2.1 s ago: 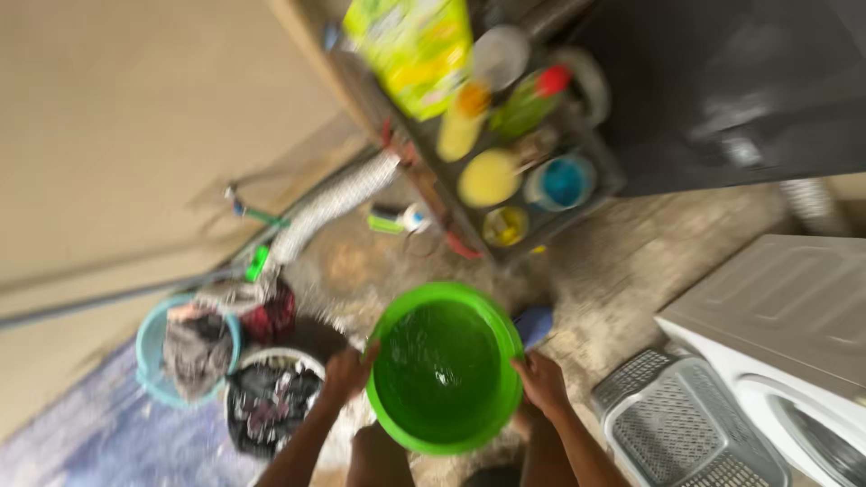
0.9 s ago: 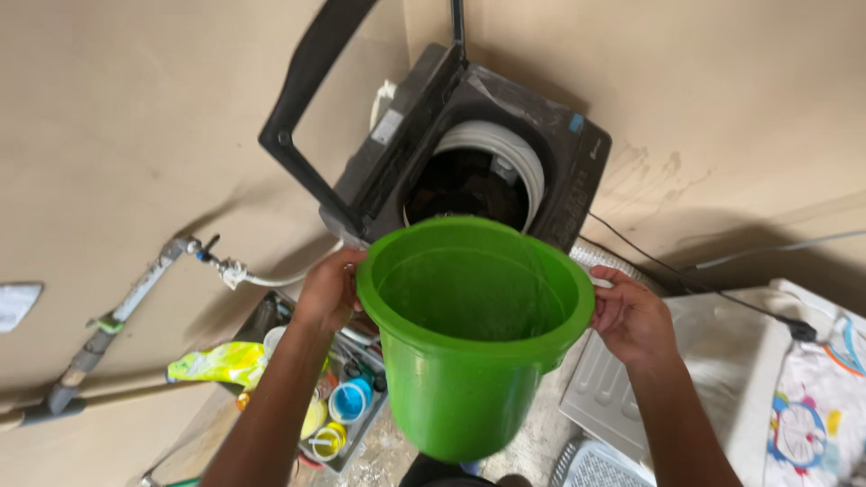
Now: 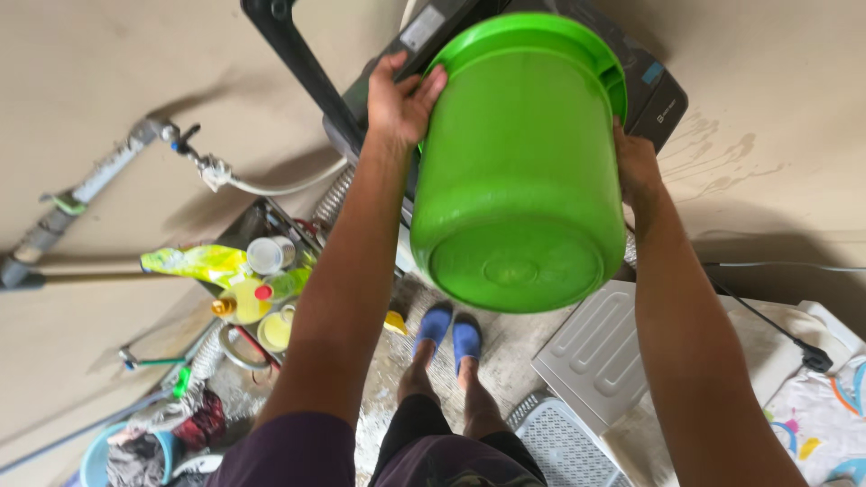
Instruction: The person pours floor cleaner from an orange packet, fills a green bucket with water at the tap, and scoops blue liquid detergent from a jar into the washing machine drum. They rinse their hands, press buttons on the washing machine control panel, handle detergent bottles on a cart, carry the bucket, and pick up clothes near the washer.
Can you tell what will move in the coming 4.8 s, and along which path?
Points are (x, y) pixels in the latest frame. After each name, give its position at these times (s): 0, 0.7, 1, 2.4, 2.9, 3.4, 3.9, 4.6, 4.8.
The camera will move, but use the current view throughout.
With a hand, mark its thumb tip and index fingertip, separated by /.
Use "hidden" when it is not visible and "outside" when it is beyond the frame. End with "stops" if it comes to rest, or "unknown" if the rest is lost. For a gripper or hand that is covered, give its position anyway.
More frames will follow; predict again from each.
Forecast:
green plastic bucket: (521, 169) (418, 351) outside (204, 387) stops
clear jar of blue detergent: (315, 332) (315, 332) (315, 332) (315, 332) (315, 332) (319, 331) (353, 314) (473, 170) (468, 149)
clear plastic spoon: (315, 325) (315, 325) (315, 325) (315, 325) (315, 325) (318, 317) (341, 312) (512, 169) (535, 142)
left hand: (399, 46)/(421, 71) (196, 367)/(257, 319) outside (193, 434)/(183, 447) (267, 465)/(256, 447) (344, 378)/(309, 359) (372, 331)/(323, 293) (466, 207)/(453, 133) (466, 185)/(451, 114)
right hand: (612, 109)/(590, 139) (549, 351)/(565, 314) outside/(303, 476) (101, 418)/(103, 417) (300, 416)/(316, 389) (314, 349)/(309, 308) (341, 353)/(344, 280) (540, 151)/(534, 174) (588, 130)/(576, 149)

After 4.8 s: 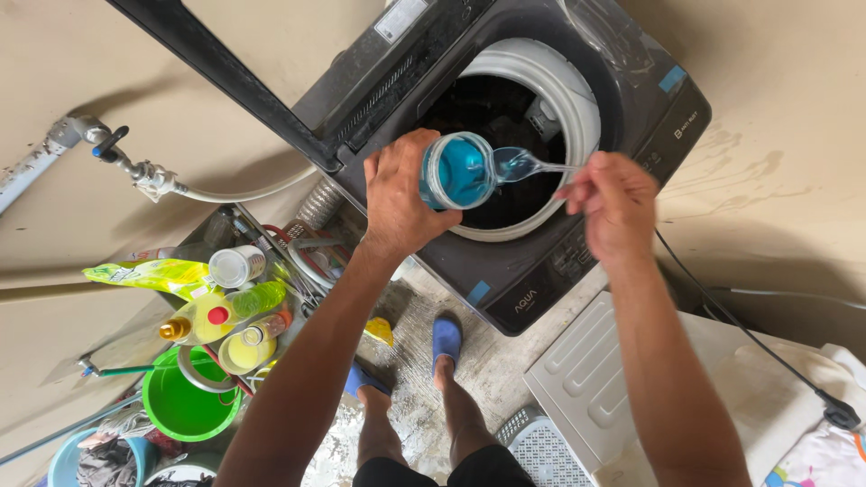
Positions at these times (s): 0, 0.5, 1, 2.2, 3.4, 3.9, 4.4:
clear jar of blue detergent: (457, 172) (474, 149) (485, 142) (488, 135) (486, 130) stops
clear plastic spoon: (533, 166) (525, 155) (527, 147) (542, 129) (534, 139) (548, 128) (553, 123)
left hand: (455, 211)/(437, 135) (469, 191)/(456, 112) (478, 183)/(468, 105) (479, 177)/(472, 94) (476, 174)/(469, 91) stops
right hand: (594, 158)/(579, 178) (585, 141)/(573, 157) (587, 130)/(576, 149) (597, 129)/(588, 146) (596, 122)/(583, 139) (609, 114)/(595, 133) (608, 117)/(594, 135)

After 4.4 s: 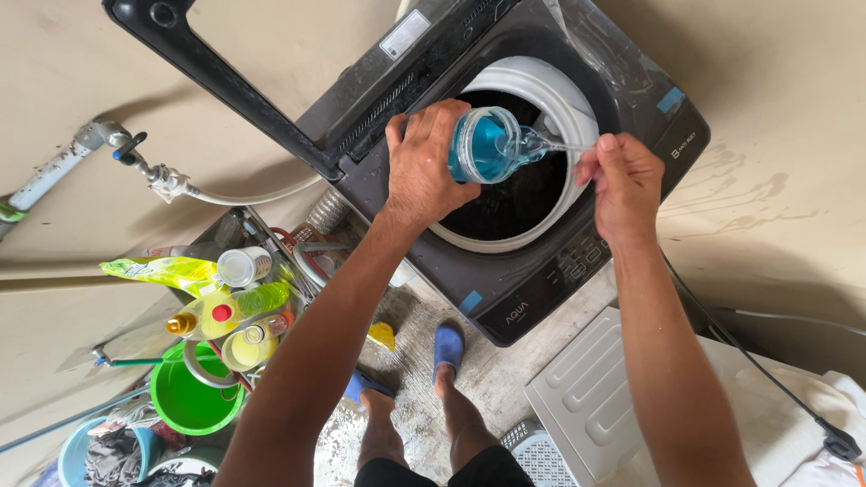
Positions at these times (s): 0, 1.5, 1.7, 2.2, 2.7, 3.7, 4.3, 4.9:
clear jar of blue detergent: (483, 145) (486, 143) (485, 141) (478, 131) (462, 121) (455, 136) (518, 106) (511, 85)
clear plastic spoon: (544, 145) (523, 156) (534, 143) (563, 138) (507, 83) (418, 99) (487, 66) hidden
left hand: (473, 188)/(466, 109) (475, 185)/(467, 106) (473, 183)/(466, 105) (475, 175)/(455, 97) (481, 169)/(448, 85) (490, 182)/(439, 96) (562, 150)/(490, 72) (553, 122)/(471, 50)
right hand: (595, 141)/(583, 156) (568, 145)/(558, 164) (595, 135)/(577, 154) (623, 132)/(607, 151) (525, 60)/(555, 74) (520, 94)/(471, 59) (581, 131)/(554, 88) (522, 176)/(503, 172)

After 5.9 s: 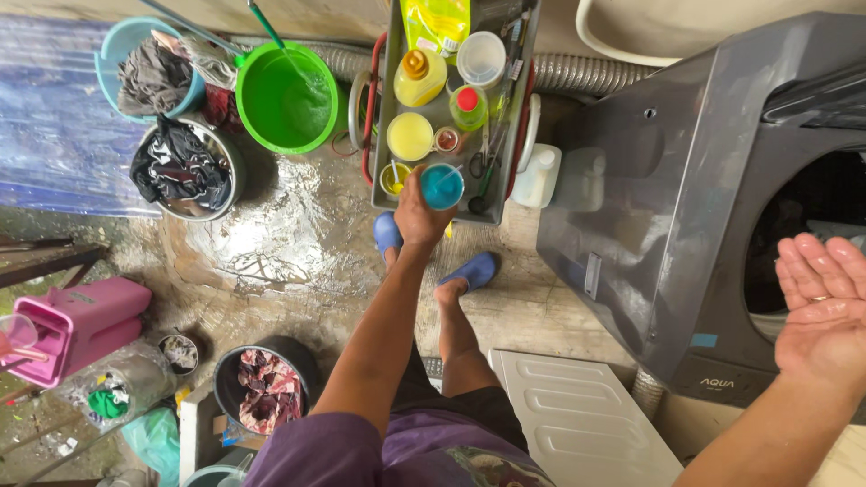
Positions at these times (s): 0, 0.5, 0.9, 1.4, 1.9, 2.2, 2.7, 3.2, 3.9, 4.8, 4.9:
left hand: (453, 204)/(423, 166) (428, 213)/(398, 167) (256, 143)/(265, 149) (256, 58)/(272, 69) (282, 44)/(294, 57) (290, 47)/(301, 59) (295, 45)/(306, 54) (292, 44)/(303, 55) (288, 45)/(299, 52) (293, 44)/(306, 49) (292, 44)/(306, 49)

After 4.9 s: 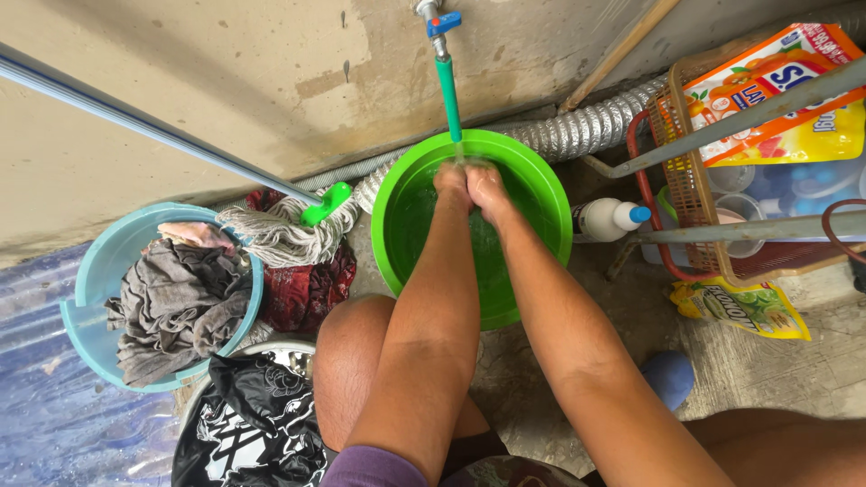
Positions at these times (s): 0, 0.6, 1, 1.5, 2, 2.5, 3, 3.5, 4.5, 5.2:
left hand: (450, 149)/(465, 151) (461, 152)/(463, 161) (454, 146)/(469, 153) (460, 144)/(474, 154) (434, 142)/(458, 156) (442, 145)/(460, 150) (453, 140)/(477, 151) (466, 142)/(469, 158) (487, 154)/(473, 153) (445, 141)/(457, 152)
right hand: (455, 142)/(443, 144) (447, 132)/(441, 146) (445, 134)/(438, 159) (450, 136)/(437, 151) (432, 127)/(428, 143) (433, 136)/(424, 148) (452, 143)/(436, 158) (454, 142)/(442, 159) (455, 123)/(438, 128) (454, 128)/(441, 140)

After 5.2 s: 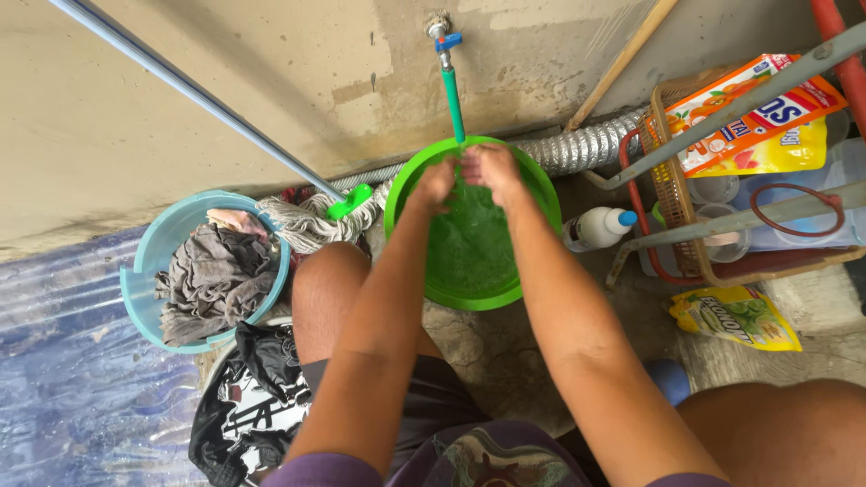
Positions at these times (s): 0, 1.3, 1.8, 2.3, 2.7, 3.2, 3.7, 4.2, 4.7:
green plastic bucket: (472, 223) (472, 223) (470, 226) (469, 223) (476, 221) (480, 228) (632, 445) outside hidden
left hand: (455, 146)/(466, 158) (466, 156)/(475, 172) (461, 166)/(444, 146) (459, 169)/(447, 155) (427, 183)/(398, 179) (401, 200)/(393, 220) (527, 344)/(507, 415) outside unknown
right hand: (461, 132)/(449, 142) (460, 157)/(452, 156) (447, 88)/(471, 65) (421, 62)/(428, 71) (525, 222)/(543, 216) (543, 251)/(542, 259) outside outside unknown

